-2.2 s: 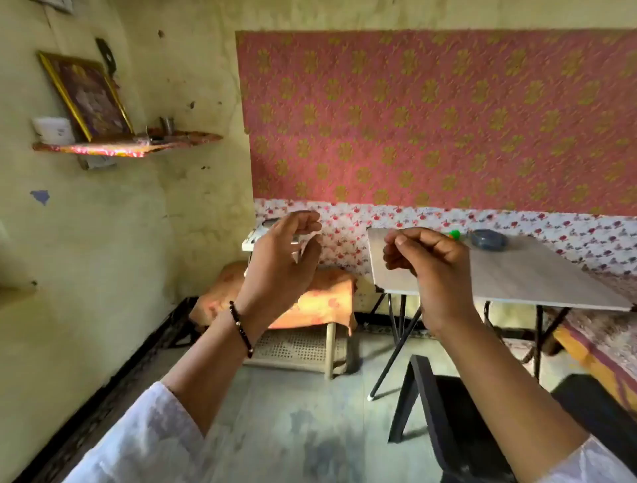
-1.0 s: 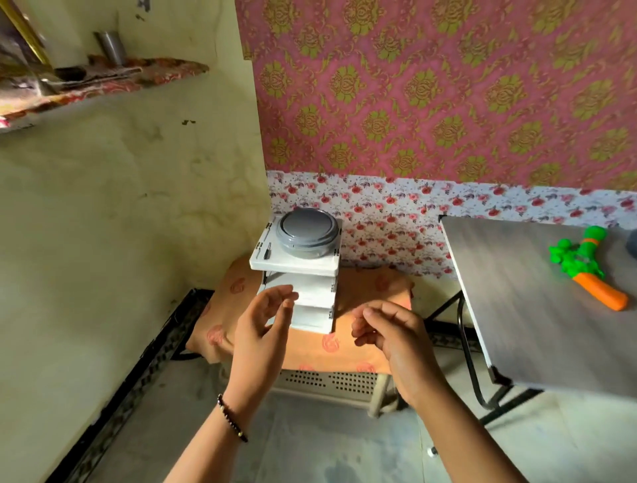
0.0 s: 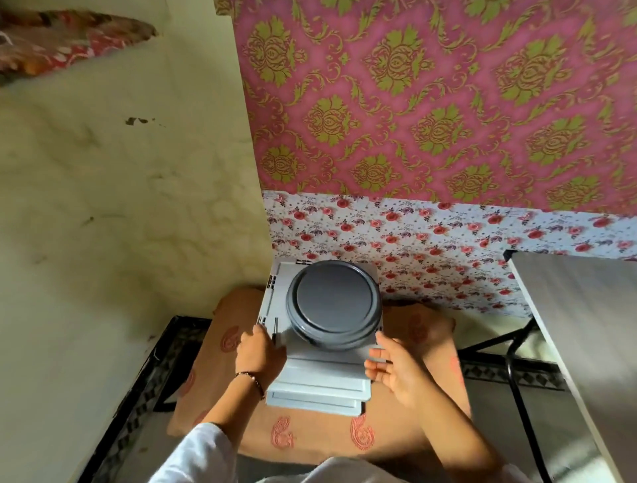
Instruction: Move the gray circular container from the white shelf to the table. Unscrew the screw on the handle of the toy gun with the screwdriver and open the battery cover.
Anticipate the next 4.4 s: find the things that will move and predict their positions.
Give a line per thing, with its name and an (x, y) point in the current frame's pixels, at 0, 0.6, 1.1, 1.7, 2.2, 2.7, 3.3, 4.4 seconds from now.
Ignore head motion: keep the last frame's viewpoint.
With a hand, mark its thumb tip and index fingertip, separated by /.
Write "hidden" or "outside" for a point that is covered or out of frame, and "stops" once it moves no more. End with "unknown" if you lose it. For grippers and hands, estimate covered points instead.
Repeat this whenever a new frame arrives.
large gray round container: (334, 304) (334, 305) (412, 328) outside outside outside outside outside
small black screwdriver: (275, 332) (275, 332) (324, 326) (527, 425) (619, 469) (600, 417) outside outside
left hand: (281, 339)/(267, 337) (274, 332)/(271, 338) (324, 329)/(328, 324) (528, 430)/(535, 431) (626, 471)/(623, 464) (608, 422)/(608, 417) outside outside
right hand: (374, 335)/(373, 342) (355, 320)/(364, 326) (448, 358)/(454, 362) outside outside outside outside outside

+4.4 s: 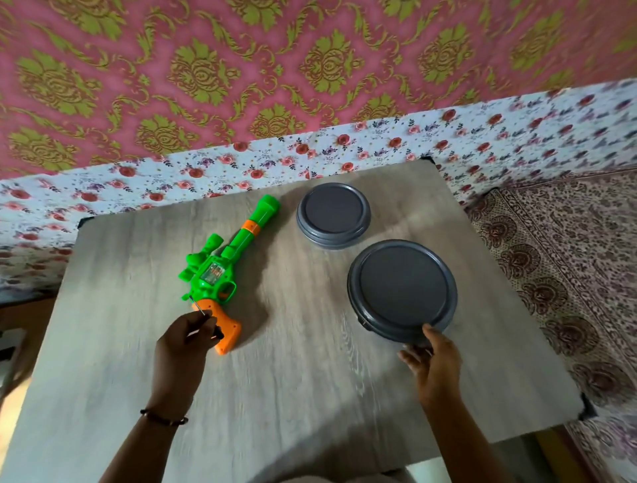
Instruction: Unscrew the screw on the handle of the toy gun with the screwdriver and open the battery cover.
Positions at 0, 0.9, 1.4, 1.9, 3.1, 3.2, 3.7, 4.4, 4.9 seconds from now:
large gray round container: (402, 290) (383, 282) stops
small black screwdriver: (210, 325) (148, 301) (178, 318) (228, 343) (263, 302) (261, 304) (237, 340) (230, 349) (230, 366)
green and orange toy gun: (218, 272) (218, 272) (218, 272) (218, 272) (205, 268) (207, 268) (228, 270) (223, 271) (227, 279)
orange battery cover: (221, 325) (221, 325) (221, 325) hidden (203, 317) (204, 320) (215, 326) (218, 325) (225, 334)
left hand: (210, 323)/(216, 316) (149, 299)/(149, 300) (183, 313)/(173, 316) (233, 347)/(224, 337) (209, 304)/(195, 294) (209, 307)/(196, 292) (183, 309)/(217, 289) (178, 312)/(222, 288) (191, 330)/(228, 291)
right hand: (422, 327)/(420, 330) (245, 316)/(249, 319) (246, 307)/(247, 317) (236, 338)/(240, 344) (269, 303)/(264, 305) (267, 307)/(260, 304) (241, 333)/(235, 339) (229, 353)/(221, 343) (224, 370)/(241, 357)

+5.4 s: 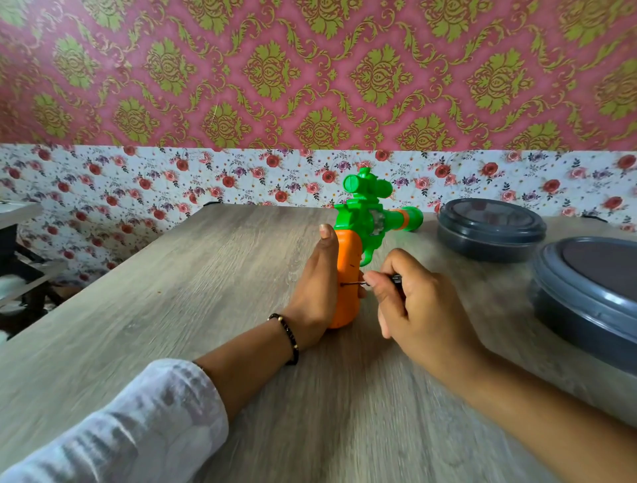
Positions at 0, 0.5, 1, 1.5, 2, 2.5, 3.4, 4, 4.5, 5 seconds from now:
left hand: (328, 223)/(356, 239) (328, 224)/(356, 239) (324, 222)/(350, 237) (327, 225)/(361, 245) (321, 225)/(352, 243) (325, 222)/(347, 236) (325, 228)/(356, 244) (333, 227)/(359, 245) (324, 229)/(354, 242) (315, 227)/(355, 252)
right hand: (367, 275)/(381, 286) (368, 280)/(378, 286) (361, 279)/(374, 278) (362, 282)/(370, 281) (367, 278)/(382, 291) (361, 292)/(362, 286) (365, 274)/(373, 278) (364, 283)/(374, 286) (366, 279)/(382, 293) (359, 297)/(374, 292)

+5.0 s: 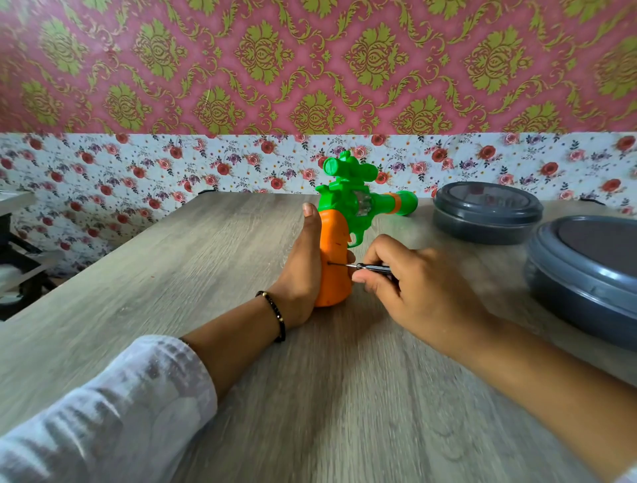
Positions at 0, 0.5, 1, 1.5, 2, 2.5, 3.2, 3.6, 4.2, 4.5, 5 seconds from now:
left hand: (307, 208)/(350, 234) (314, 202)/(353, 228) (314, 206)/(343, 221) (317, 203)/(352, 229) (314, 203)/(351, 225) (314, 203)/(352, 230) (315, 201)/(349, 226) (315, 200)/(347, 224) (315, 200)/(349, 227) (314, 202)/(345, 226) (316, 203)/(345, 224)
right hand: (351, 275)/(367, 270) (351, 257)/(366, 247) (352, 265)/(360, 263) (356, 254)/(361, 264) (355, 250)/(368, 263) (352, 264)/(369, 272) (359, 255)/(370, 272) (352, 261)/(358, 265) (354, 252)/(368, 264) (352, 259)/(358, 260) (357, 253)/(373, 264)

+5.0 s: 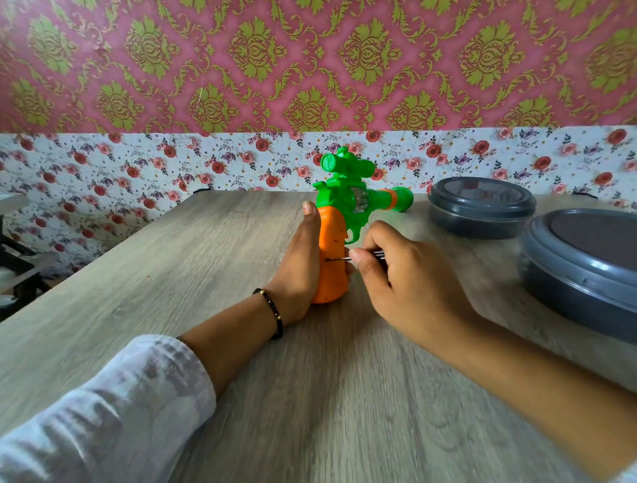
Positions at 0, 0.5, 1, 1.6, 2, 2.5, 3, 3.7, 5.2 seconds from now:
small black screwdriver: (358, 257) (352, 257) (354, 254) (356, 260) (355, 257) (357, 256) (360, 257) (346, 259) (406, 262)
left hand: (311, 200)/(340, 220) (310, 202)/(342, 223) (309, 201)/(341, 222) (304, 200)/(337, 220) (308, 202)/(340, 219) (305, 202)/(339, 221) (304, 201)/(344, 221) (300, 207)/(353, 235) (300, 210)/(356, 224)
right hand: (352, 248)/(368, 260) (351, 243)/(370, 251) (341, 254)/(356, 250) (342, 262)/(358, 258) (354, 240)/(367, 263) (345, 253)/(351, 253) (344, 261)/(346, 260) (327, 251)/(327, 245) (385, 251)/(387, 252)

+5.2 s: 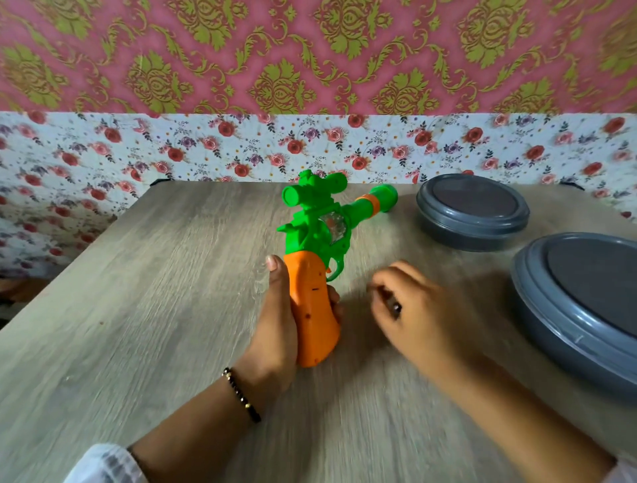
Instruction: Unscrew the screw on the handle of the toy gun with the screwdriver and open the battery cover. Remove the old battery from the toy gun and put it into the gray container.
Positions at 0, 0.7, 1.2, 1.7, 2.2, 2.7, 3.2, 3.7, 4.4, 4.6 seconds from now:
small black screwdriver: (395, 308) (411, 289) (411, 277) (386, 285) (346, 322) (331, 335) (351, 322) (377, 293) (413, 252) (343, 236)
green and orange toy gun: (320, 237) (310, 242) (308, 243) (308, 242) (308, 240) (314, 241) (316, 239) (306, 239) stops
orange battery cover: (315, 313) (315, 314) (310, 314) (309, 316) (301, 311) (294, 319) (327, 293) (400, 292) (394, 328) (394, 328)
left hand: (274, 254)/(340, 270) (333, 285)/(321, 259) (324, 284)/(323, 262) (325, 285)/(321, 262) (266, 241)/(325, 266) (268, 247)/(331, 276) (270, 244)/(346, 257) (254, 241)/(323, 251) (267, 242)/(318, 247) (271, 241)/(324, 251)
right hand: (372, 293)/(374, 296) (383, 281)/(388, 284) (397, 275)/(384, 280) (373, 281)/(364, 283) (307, 315)/(317, 311) (282, 347)/(309, 314) (311, 312)/(330, 324) (410, 292)/(423, 309) (386, 252)/(377, 252) (332, 223)/(329, 236)

